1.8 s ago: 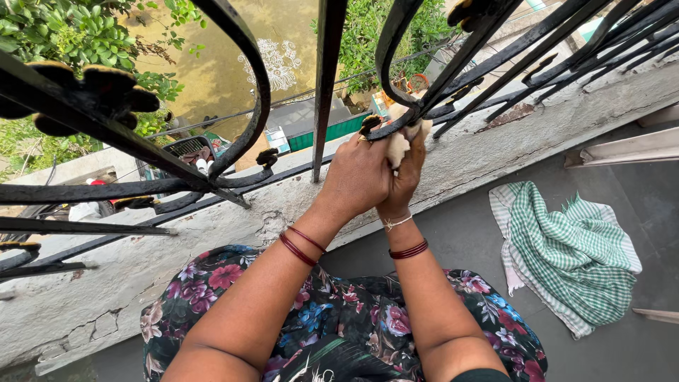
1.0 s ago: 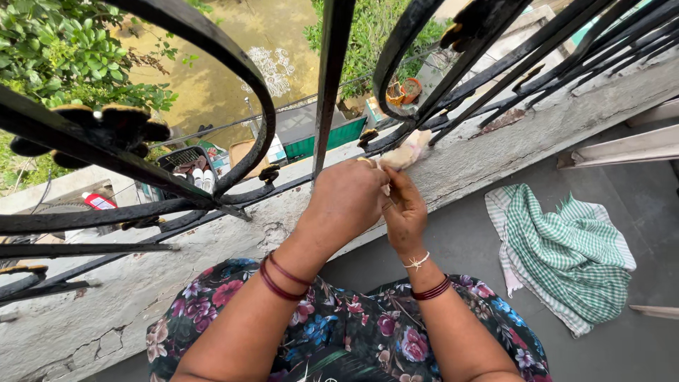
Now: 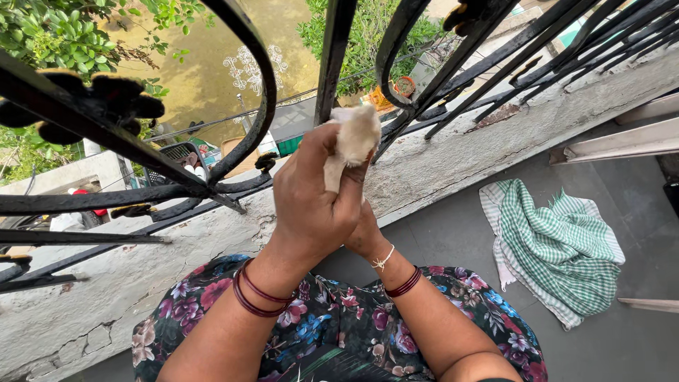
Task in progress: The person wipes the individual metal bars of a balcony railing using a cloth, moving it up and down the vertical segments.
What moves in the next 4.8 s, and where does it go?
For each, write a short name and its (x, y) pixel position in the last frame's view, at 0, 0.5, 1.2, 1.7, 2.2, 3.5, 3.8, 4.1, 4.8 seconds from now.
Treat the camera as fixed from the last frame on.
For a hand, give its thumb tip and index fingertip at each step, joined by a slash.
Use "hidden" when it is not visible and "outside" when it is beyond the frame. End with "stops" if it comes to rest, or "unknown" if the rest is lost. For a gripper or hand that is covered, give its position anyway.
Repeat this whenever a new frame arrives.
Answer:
small cream cleaning cloth: (354, 138) (320, 137) (327, 132) (331, 155) (331, 137) (337, 132) (333, 144) (339, 131) (338, 132)
left hand: (362, 155)/(341, 129) (310, 150)/(282, 126) (333, 131)/(324, 108) (330, 143)/(333, 127) (339, 133)/(336, 115) (343, 127)/(337, 113) (334, 137)/(334, 123) (344, 125)/(337, 109) (340, 124)/(335, 110)
right hand: (322, 215)/(323, 187) (318, 213)/(324, 175) (321, 203)/(323, 184) (321, 202)/(324, 170) (311, 222)/(316, 182) (322, 211)/(325, 179) (319, 207)/(320, 183) (326, 207)/(332, 172) (319, 208)/(321, 178)

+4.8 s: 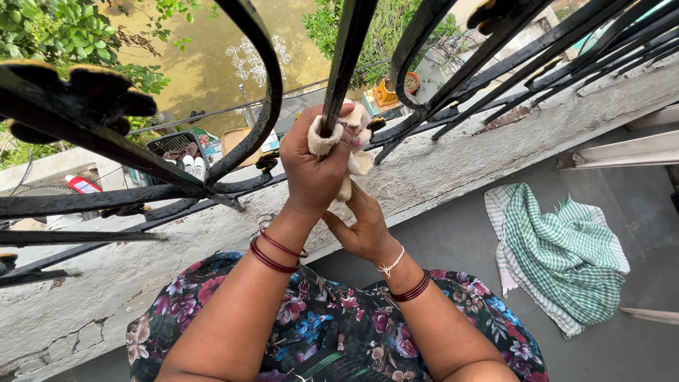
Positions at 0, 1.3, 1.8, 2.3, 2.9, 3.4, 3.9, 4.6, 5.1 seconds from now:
small cream cleaning cloth: (347, 137) (342, 143) (337, 151) (341, 146) (353, 143) (352, 166) (355, 165) (346, 162) (347, 153)
left hand: (350, 129)/(345, 114) (340, 138)/(339, 127) (335, 144)/(335, 135) (344, 125)/(330, 145) (343, 139)/(332, 139) (336, 134)/(338, 113) (354, 136)/(347, 137) (334, 133)/(335, 138) (330, 133)/(332, 134)
right hand: (324, 214)/(327, 183) (320, 217)/(321, 188) (320, 209)/(320, 182) (337, 192)/(337, 176) (346, 186)/(368, 151) (383, 159)/(384, 165) (325, 187)/(321, 153) (346, 172)/(351, 131) (341, 178)/(345, 138)

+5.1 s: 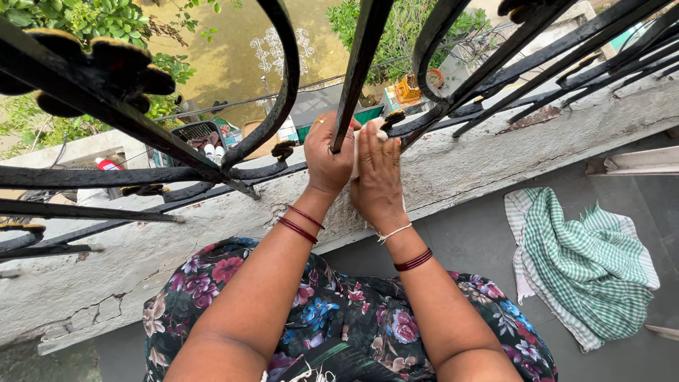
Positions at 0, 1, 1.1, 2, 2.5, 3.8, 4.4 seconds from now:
small cream cleaning cloth: (365, 146) (369, 154) (368, 157) (378, 152) (377, 143) (428, 142) (415, 146)
right hand: (357, 171)/(364, 131) (363, 162)/(366, 152) (357, 167)/(358, 158) (373, 164)/(385, 131) (376, 170)/(386, 139) (422, 146)/(433, 137) (412, 143)/(425, 139)

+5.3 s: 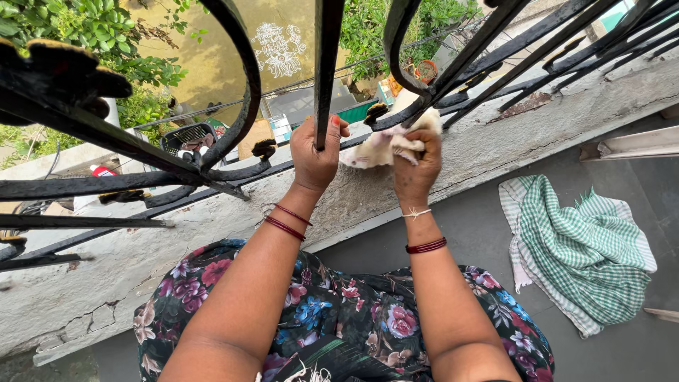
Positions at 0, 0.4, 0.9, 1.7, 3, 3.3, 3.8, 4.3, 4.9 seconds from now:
small cream cleaning cloth: (393, 138) (389, 149) (395, 140) (410, 142) (380, 150) (372, 155) (398, 142) (383, 151) (477, 101)
right hand: (392, 137)/(408, 136) (393, 145)/(403, 121) (393, 145)/(401, 119) (413, 136)/(432, 110) (384, 145)/(401, 143) (381, 154)/(397, 146) (407, 132)/(421, 127) (376, 145)/(399, 145) (455, 115)/(491, 94)

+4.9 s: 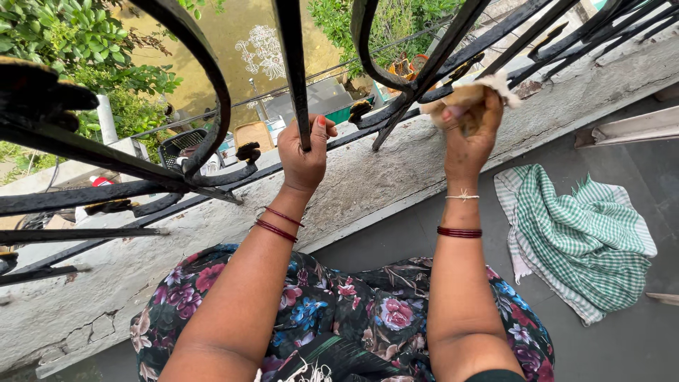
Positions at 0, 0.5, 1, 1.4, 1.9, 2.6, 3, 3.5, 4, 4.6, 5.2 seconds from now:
small cream cleaning cloth: (468, 95) (477, 95) (479, 86) (462, 104) (458, 129) (435, 105) (400, 122) (430, 113) (364, 122) (357, 173) (367, 155)
right hand: (447, 110)/(482, 88) (462, 112)/(486, 92) (447, 112)/(487, 82) (417, 139)/(454, 97) (457, 140)/(457, 128) (398, 133)/(412, 115) (369, 144)/(375, 128) (417, 129)/(454, 113) (349, 154)/(365, 131) (358, 162)/(362, 161) (392, 146)/(394, 128)

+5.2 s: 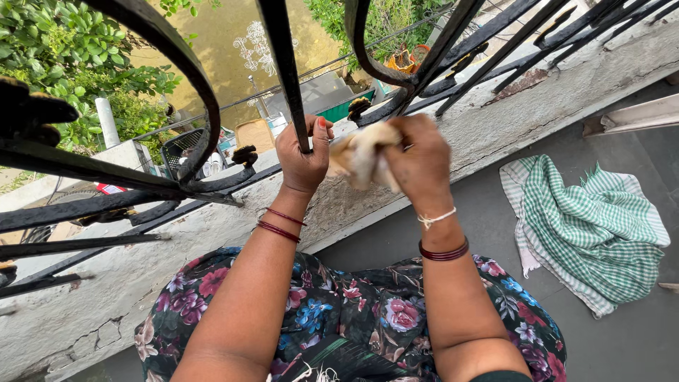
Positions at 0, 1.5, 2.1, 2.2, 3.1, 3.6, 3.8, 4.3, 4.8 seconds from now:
small cream cleaning cloth: (364, 152) (446, 99) (391, 114) (380, 119) (404, 126) (378, 119) (377, 121) (392, 118) (392, 120)
right hand: (390, 141)/(391, 123) (441, 106)/(476, 80) (371, 140)/(370, 129) (356, 146)/(346, 135) (395, 121)/(417, 114) (358, 151)/(345, 139) (353, 149)/(338, 135) (385, 131)/(391, 123) (386, 130)/(396, 123)

